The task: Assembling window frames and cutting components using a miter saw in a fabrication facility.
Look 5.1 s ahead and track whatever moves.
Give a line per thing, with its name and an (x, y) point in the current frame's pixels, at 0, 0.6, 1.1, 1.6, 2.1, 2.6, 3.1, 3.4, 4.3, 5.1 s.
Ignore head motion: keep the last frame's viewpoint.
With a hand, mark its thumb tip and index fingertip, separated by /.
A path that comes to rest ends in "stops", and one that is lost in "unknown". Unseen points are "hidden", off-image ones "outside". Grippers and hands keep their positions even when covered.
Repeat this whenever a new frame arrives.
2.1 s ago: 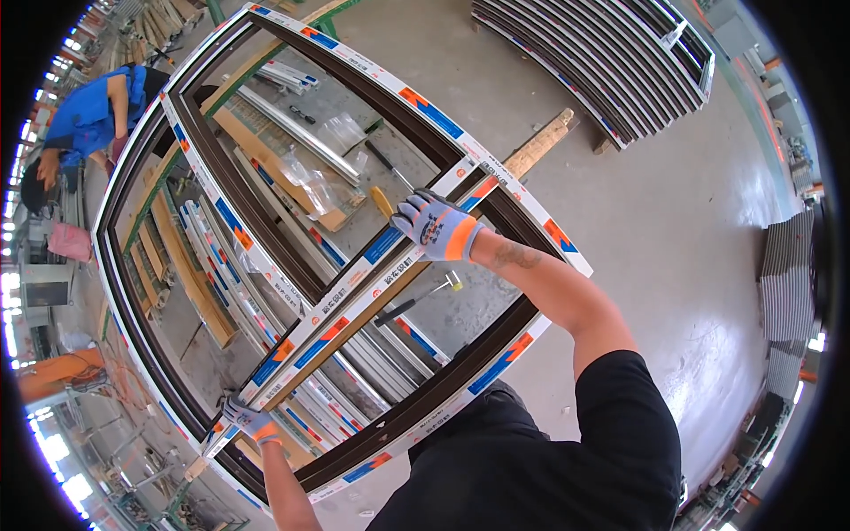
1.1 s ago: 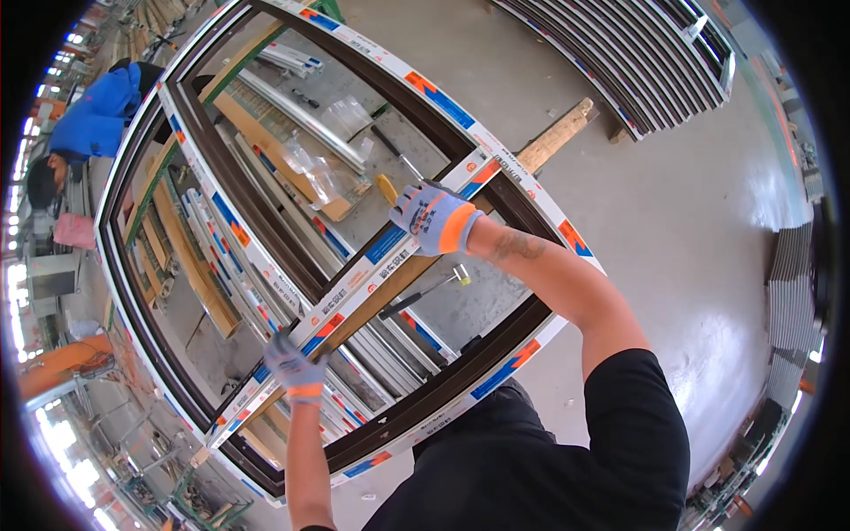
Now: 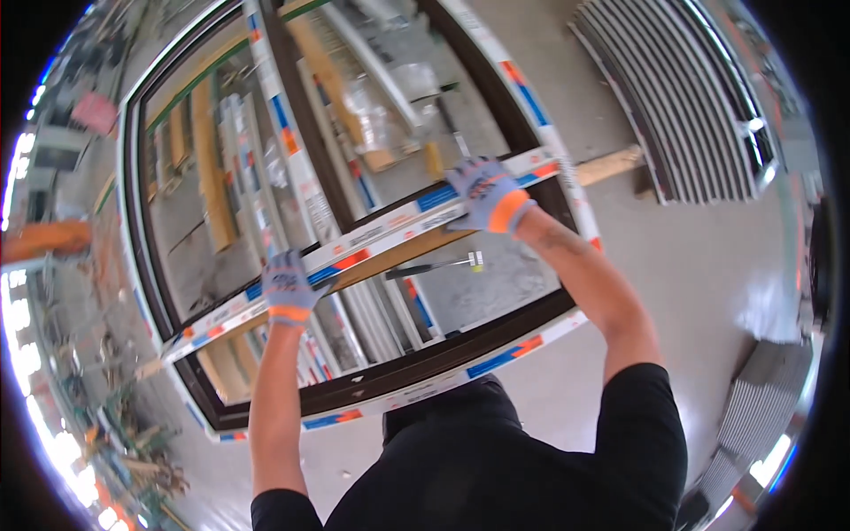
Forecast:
long white glazing bead strip: (365, 235) (381, 223) (370, 235) (357, 236) (310, 249) (262, 278) (248, 288) (241, 294) (243, 296) (232, 298)
mallet with black grip: (436, 265) (436, 265) (436, 265) (436, 265) (436, 265) (436, 265) (436, 265) (436, 265) (482, 268) (192, 406)
left hand: (331, 281)/(297, 255) (322, 281)/(287, 250) (321, 288)/(292, 254) (332, 280)/(296, 251) (311, 277)/(290, 258) (214, 325)/(196, 313) (200, 329)/(196, 315) (187, 341)/(176, 320) (193, 339)/(183, 319) (168, 303)/(169, 297)
right hand: (458, 210)/(452, 176) (491, 198)/(492, 162) (495, 195)/(495, 172) (479, 201)/(479, 168) (350, 257)/(332, 220) (243, 310)/(231, 287) (228, 319)/(228, 304) (265, 360)/(263, 335) (496, 274)/(489, 261) (211, 397)/(210, 394)

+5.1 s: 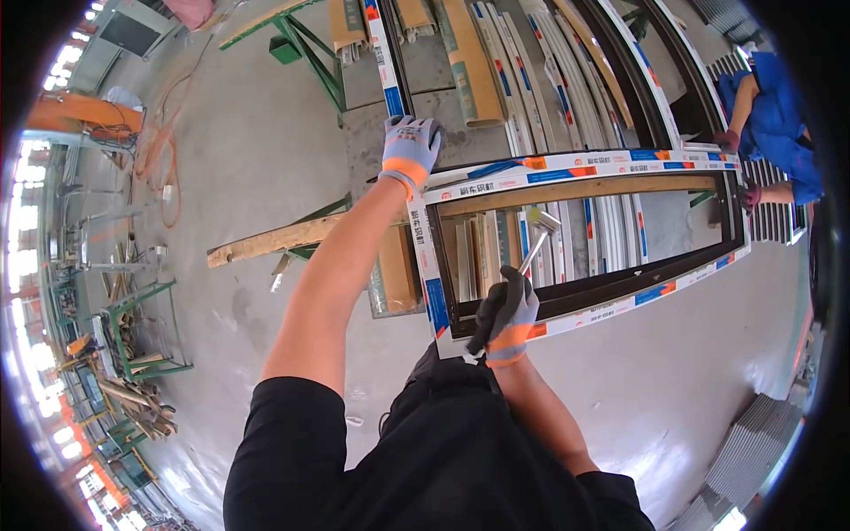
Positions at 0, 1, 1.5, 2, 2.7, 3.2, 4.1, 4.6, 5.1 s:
long white glazing bead strip: (598, 159) (549, 124) stops
mallet with black grip: (521, 272) (653, 385) (664, 292) (662, 229) stops
long white glazing bead strip: hidden hidden hidden hidden hidden (593, 254) (652, 340) (629, 259) (661, 264)
left hand: (437, 134)/(432, 130) (426, 134)/(421, 124) (522, 308)/(522, 291) (513, 311)/(512, 297) (522, 305)/(519, 295) (517, 304)/(514, 293) (635, 345)/(634, 319) (623, 283)/(604, 265) (589, 298)/(581, 285)
right hand: (512, 274)/(500, 272) (643, 375)/(634, 379) (634, 290)/(635, 291) (578, 277)/(580, 269) (545, 282)/(556, 270) (608, 318)/(610, 318) (732, 298)/(735, 294) (723, 236)/(727, 217) (712, 248)/(716, 234)

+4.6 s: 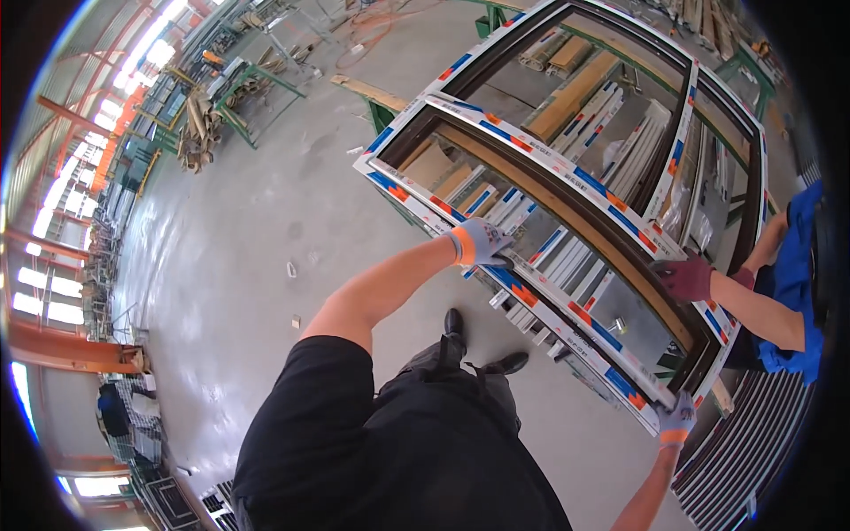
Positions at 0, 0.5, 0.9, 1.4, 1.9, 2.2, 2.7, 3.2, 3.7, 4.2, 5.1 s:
long white glazing bead strip: (538, 281) (558, 306) (573, 317) (572, 310) (529, 274) (534, 269) (483, 241) (282, 192) (206, 192) (198, 142) (207, 126)
left hand: (505, 269)/(505, 244) (469, 248)/(472, 230) (474, 243)/(476, 230) (475, 241)/(476, 229) (500, 260)/(493, 238) (514, 262)/(506, 239) (428, 271)/(433, 252) (243, 182)/(255, 182) (166, 216)/(171, 209) (198, 141)/(200, 139) (217, 115)/(220, 119)
right hand: (660, 409)/(680, 394) (634, 387)/(650, 380) (633, 392)/(651, 387) (635, 384)/(650, 378) (651, 393)/(668, 380) (662, 397)/(683, 387) (566, 441)/(571, 443) (381, 262)/(396, 263) (290, 155)/(296, 144) (265, 129)/(270, 128) (233, 90)/(238, 89)

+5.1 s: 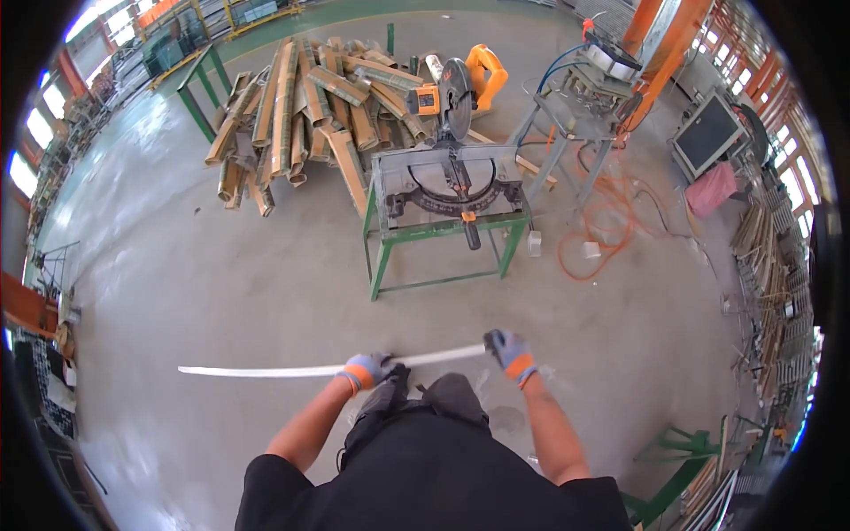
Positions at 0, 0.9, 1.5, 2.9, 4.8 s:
long white glazing bead strip: (348, 369) (331, 194) (335, 186) (341, 190) (433, 317)
left hand: (398, 367)/(389, 359) (390, 181)/(371, 191) (386, 176)/(375, 184) (392, 179)/(373, 188) (470, 307)/(453, 317)
right hand: (489, 338)/(494, 338) (475, 59)/(485, 60) (487, 80)/(499, 95) (495, 122)/(512, 121) outside

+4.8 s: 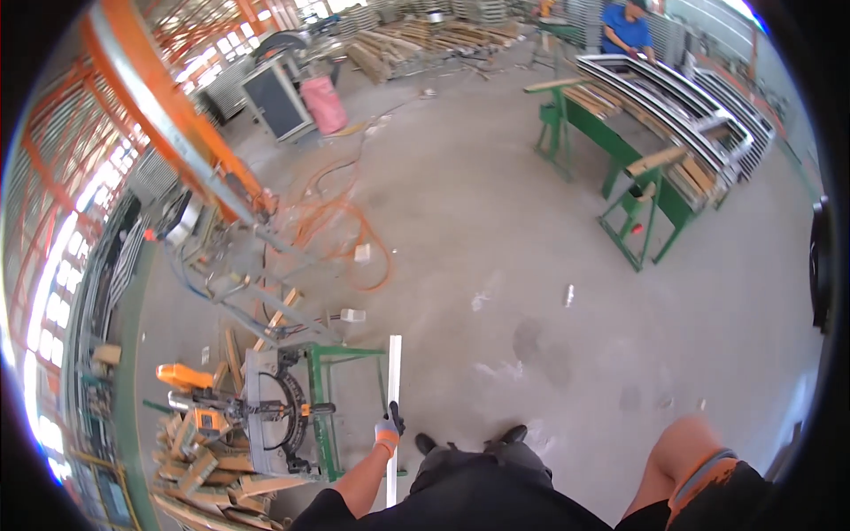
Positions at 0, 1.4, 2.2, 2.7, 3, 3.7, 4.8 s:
long white glazing bead strip: (393, 431) (697, 256) (758, 237) (754, 219) (752, 204) stops
left hand: (388, 396)/(396, 412) (700, 241)/(696, 253) (755, 196)/(760, 210) (738, 194)/(734, 196) (738, 200)/(734, 191) (741, 210)/(735, 208) (741, 214)/(736, 208)
right hand: (680, 509)/(681, 507) (759, 461)/(756, 463) (755, 327)/(763, 330) (771, 272)/(774, 271) (768, 231)/(770, 230) (752, 201)/(751, 197) (753, 202)/(751, 198)

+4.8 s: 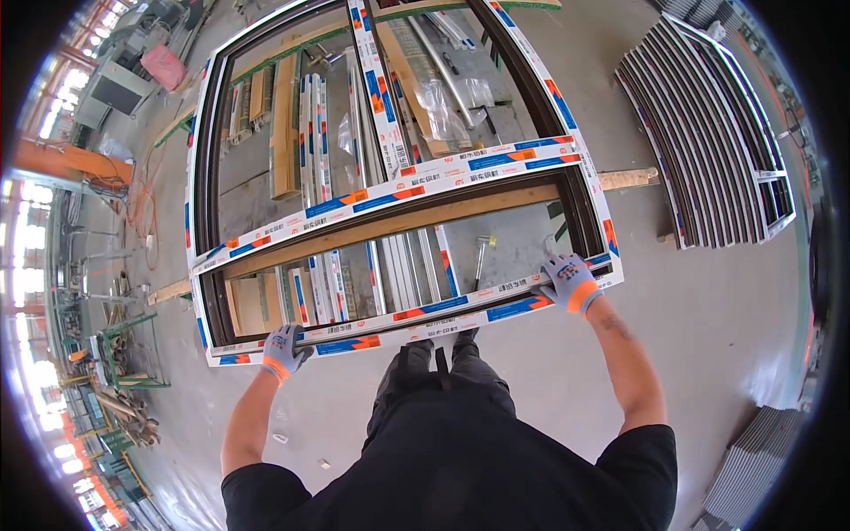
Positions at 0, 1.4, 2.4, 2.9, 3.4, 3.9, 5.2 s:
long white glazing bead strip: (405, 316) (442, 309) (295, 340) (312, 335) (293, 342) stops
left hand: (312, 350)/(301, 332) (368, 342)/(355, 316) (277, 354)/(261, 336) (285, 372)/(273, 358) (273, 335)/(276, 326) (305, 308)/(290, 301) (227, 356)/(229, 347)
right hand: (542, 290)/(548, 271) (510, 313)/(522, 291) (381, 337)/(383, 305) (381, 338)/(390, 310) (335, 360)/(333, 324) (335, 360)/(332, 327) (239, 315)/(243, 316)

